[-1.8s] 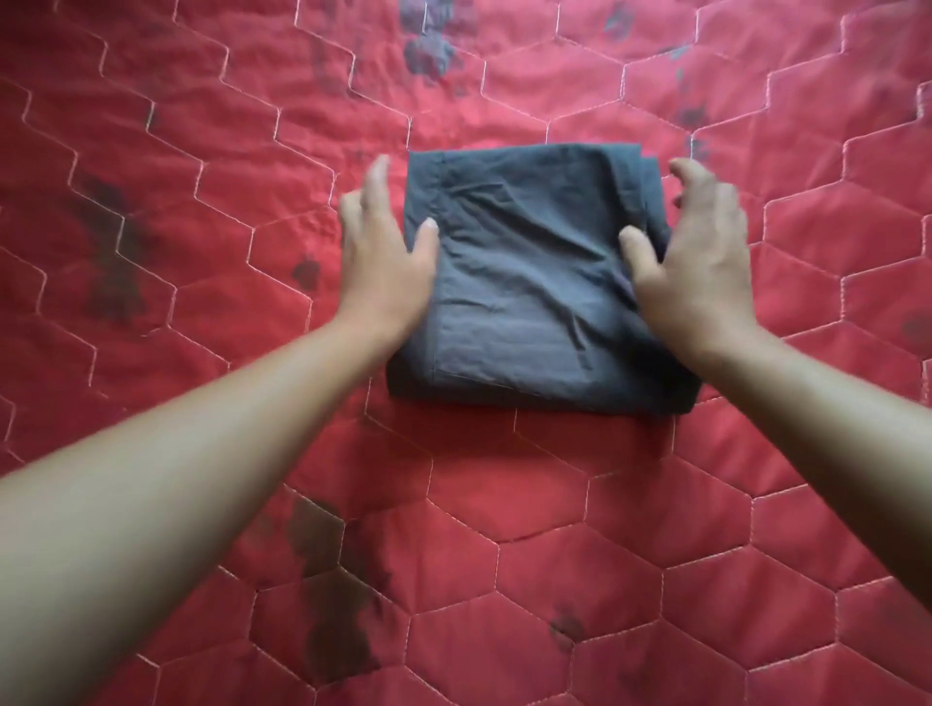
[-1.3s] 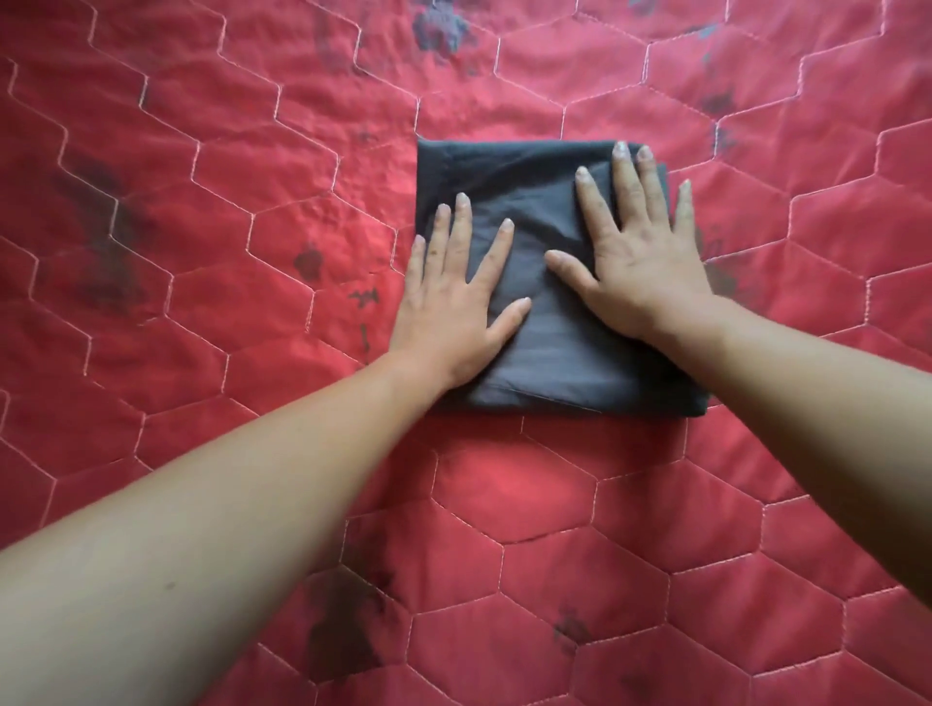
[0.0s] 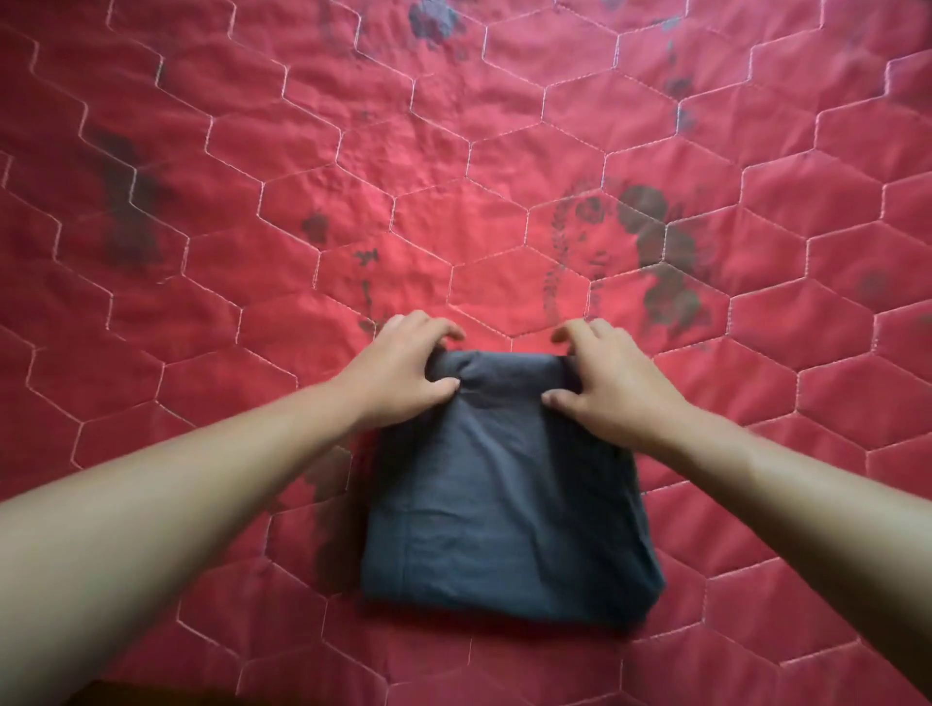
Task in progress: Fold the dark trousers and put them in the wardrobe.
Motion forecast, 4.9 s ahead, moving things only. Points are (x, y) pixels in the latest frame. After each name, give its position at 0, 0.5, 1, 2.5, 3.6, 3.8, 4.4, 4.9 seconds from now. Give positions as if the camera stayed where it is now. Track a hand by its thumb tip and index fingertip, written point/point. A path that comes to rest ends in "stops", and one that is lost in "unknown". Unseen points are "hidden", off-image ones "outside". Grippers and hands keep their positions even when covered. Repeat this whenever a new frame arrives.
dark grey trousers: (510, 488) (532, 448) (554, 309) (552, 312) (649, 331) hidden hidden hidden
left hand: (454, 383)/(459, 341) (444, 352)/(435, 344) (445, 448)/(465, 391) (500, 316)/(480, 248) (316, 323)/(353, 248) unknown
right hand: (544, 398)/(554, 342) (620, 368)/(652, 361) (596, 458)/(585, 398) (568, 307)/(599, 243) outside unknown

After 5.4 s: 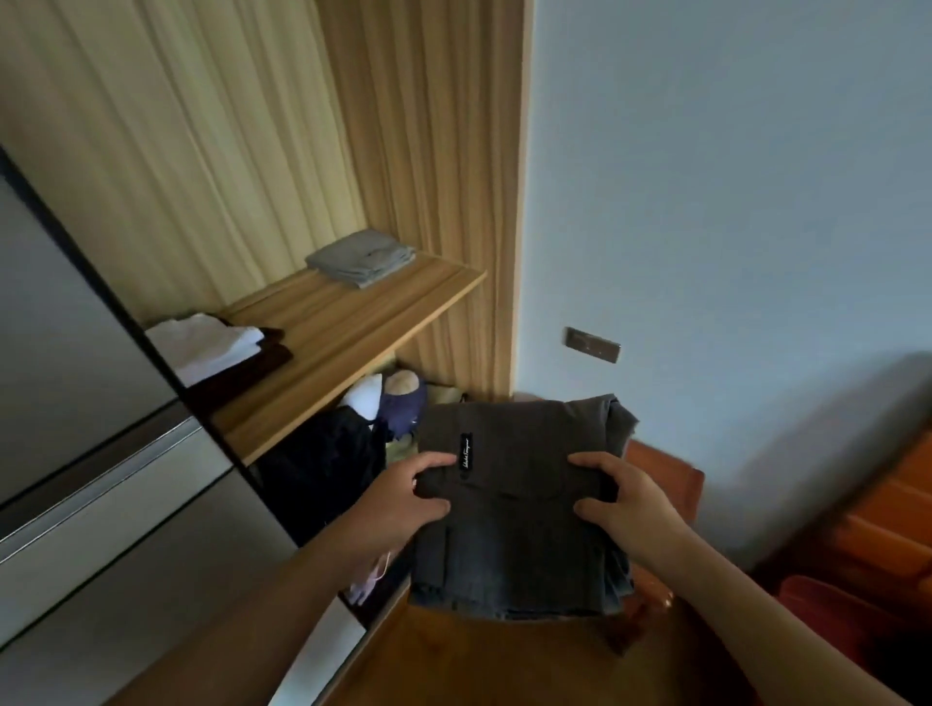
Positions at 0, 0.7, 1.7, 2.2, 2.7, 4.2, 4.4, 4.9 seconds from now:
dark grey trousers: (521, 507) (429, 371) (376, 265) (361, 245) stops
left hand: (446, 503)/(458, 459) (383, 394)/(370, 363) (348, 280)/(335, 260) (351, 256)/(331, 259) (356, 260)/(336, 253) (358, 260)/(335, 254) (350, 261)/(332, 258) (337, 290)/(315, 311)
right hand: (576, 500)/(569, 456) (461, 350)/(442, 324) (407, 254)/(391, 242) (383, 241)/(386, 233) (388, 248)/(390, 237) (368, 254)/(367, 242) (369, 254)/(369, 245) (351, 275)/(345, 284)

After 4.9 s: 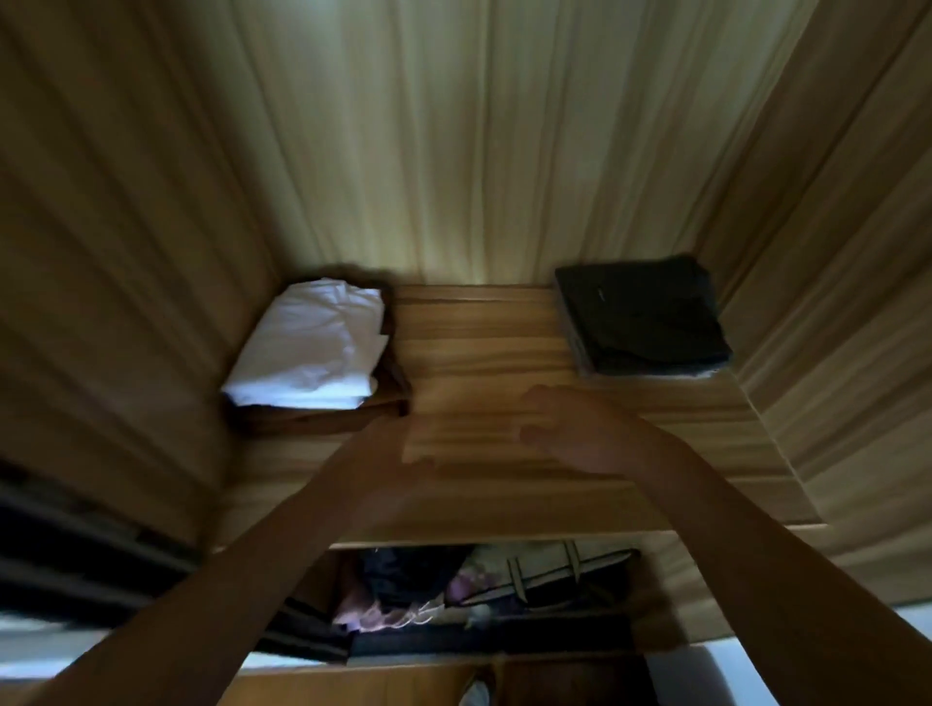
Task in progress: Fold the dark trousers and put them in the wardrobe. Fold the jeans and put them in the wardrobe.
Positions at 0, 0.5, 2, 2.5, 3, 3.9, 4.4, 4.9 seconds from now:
left hand: (442, 461)/(427, 429) outside unknown
right hand: (505, 432)/(514, 407) outside unknown

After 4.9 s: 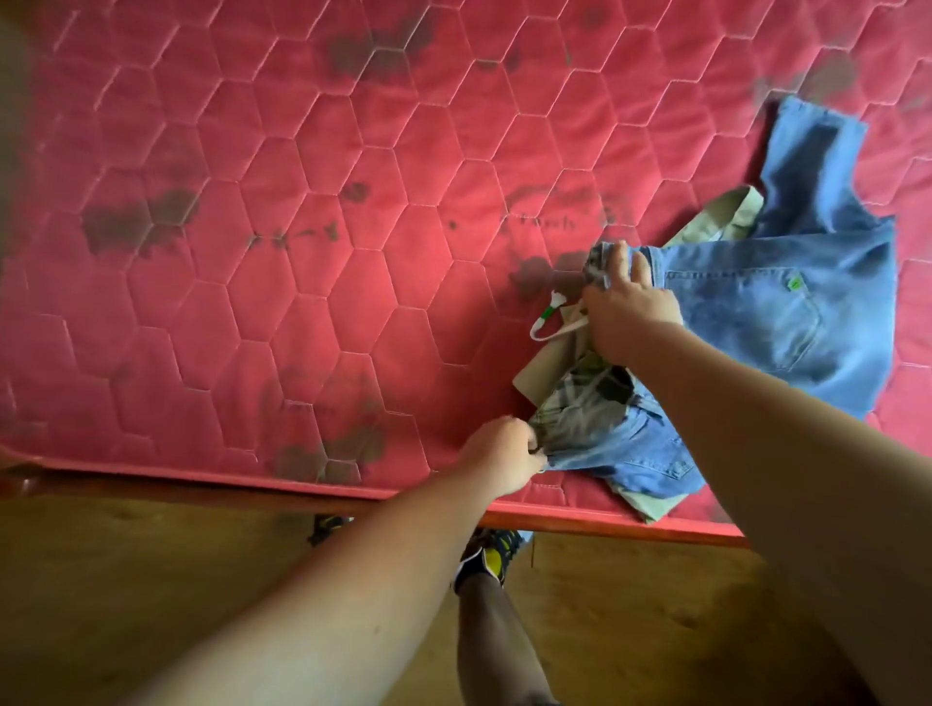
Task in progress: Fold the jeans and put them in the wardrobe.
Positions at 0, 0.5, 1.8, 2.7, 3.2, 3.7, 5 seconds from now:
blue jeans: (750, 320) (619, 338) hidden hidden hidden hidden hidden
left hand: (537, 458)/(519, 464) (254, 364)/(203, 361) unknown
right hand: (607, 318)/(590, 292) (695, 212)/(682, 164) unknown

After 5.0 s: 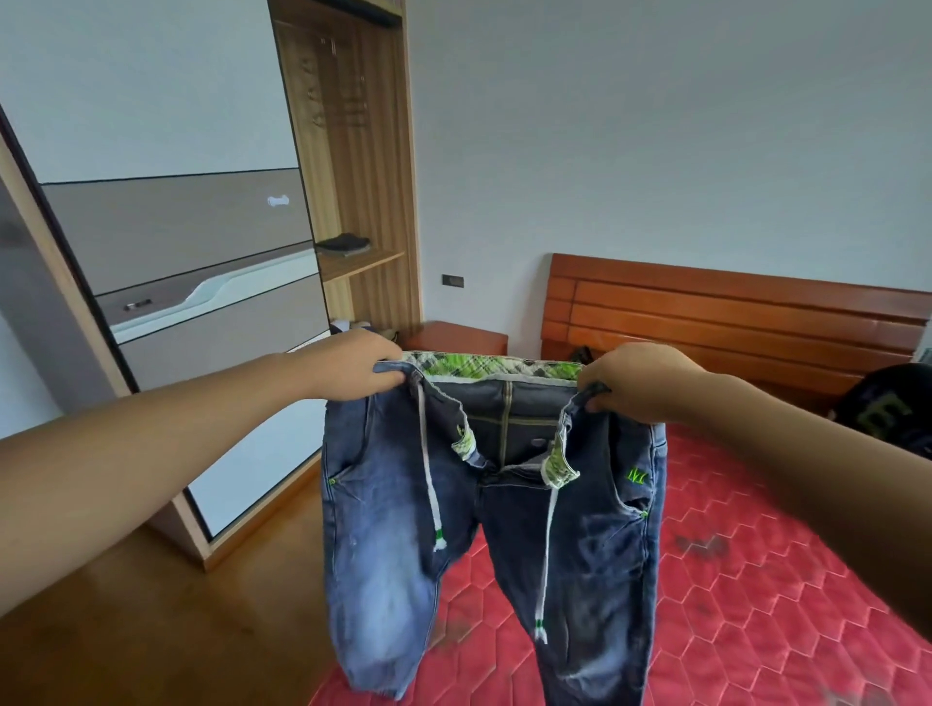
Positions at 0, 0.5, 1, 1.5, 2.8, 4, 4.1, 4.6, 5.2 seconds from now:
blue jeans: (492, 502) (497, 511) (516, 530) (514, 579) (506, 495) (477, 482) (477, 494) (524, 521) (568, 567)
left hand: (401, 374)/(375, 379) (388, 412)/(422, 439) (455, 438)/(475, 415) (525, 467)/(516, 427) (439, 353)/(446, 314) (481, 324)/(476, 309) (481, 341)/(476, 326) (459, 386)/(457, 366) (517, 441)/(524, 408)
right hand: (585, 404)/(584, 398) (615, 416)/(580, 434) (580, 444)/(548, 426) (569, 462)/(537, 454) (574, 360)/(585, 320) (567, 523)/(577, 522) (538, 478)/(541, 444) (570, 385)/(568, 362) (639, 471)/(636, 450)

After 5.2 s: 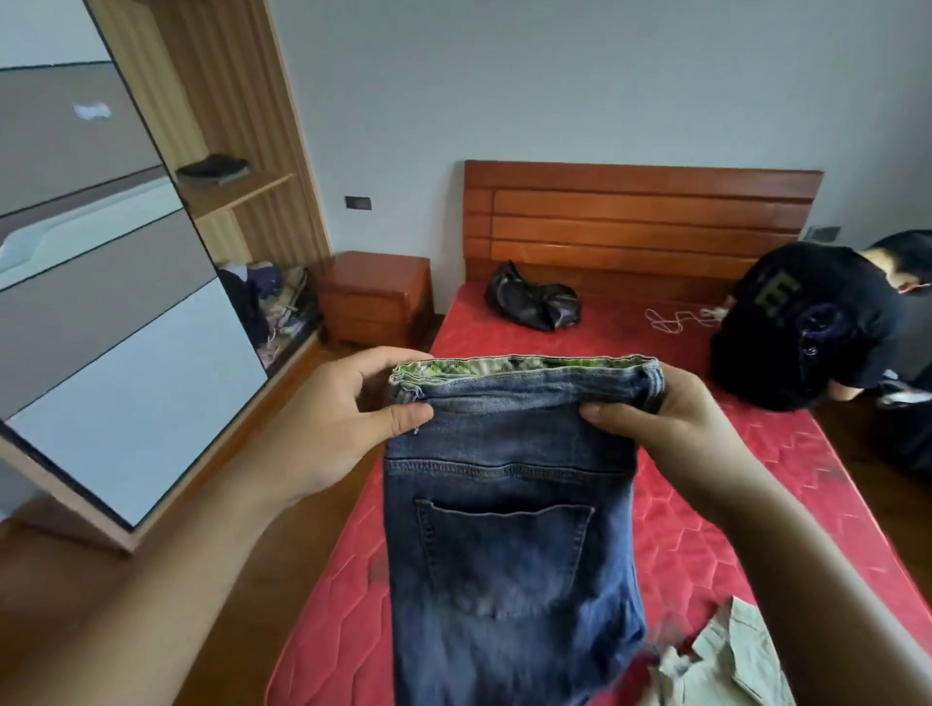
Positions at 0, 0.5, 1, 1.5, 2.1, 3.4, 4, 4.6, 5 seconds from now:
blue jeans: (513, 546) (497, 554) (485, 562) (483, 591) (482, 612) (481, 559) (485, 569) (483, 584) (485, 580)
left hand: (433, 409)/(439, 364) (445, 480)/(453, 463) (444, 555)/(435, 543) (450, 662)/(445, 647) outside (449, 568)/(453, 579) (455, 654)/(457, 649) (460, 610)/(455, 595) (457, 603)/(460, 590)
right hand: (583, 417)/(578, 392) (535, 484)/(536, 476) (518, 562)/(528, 554) (502, 669)/(511, 662) outside (504, 557)/(496, 579) (497, 655)/(505, 667) (493, 606)/(502, 605) (499, 596)/(503, 598)

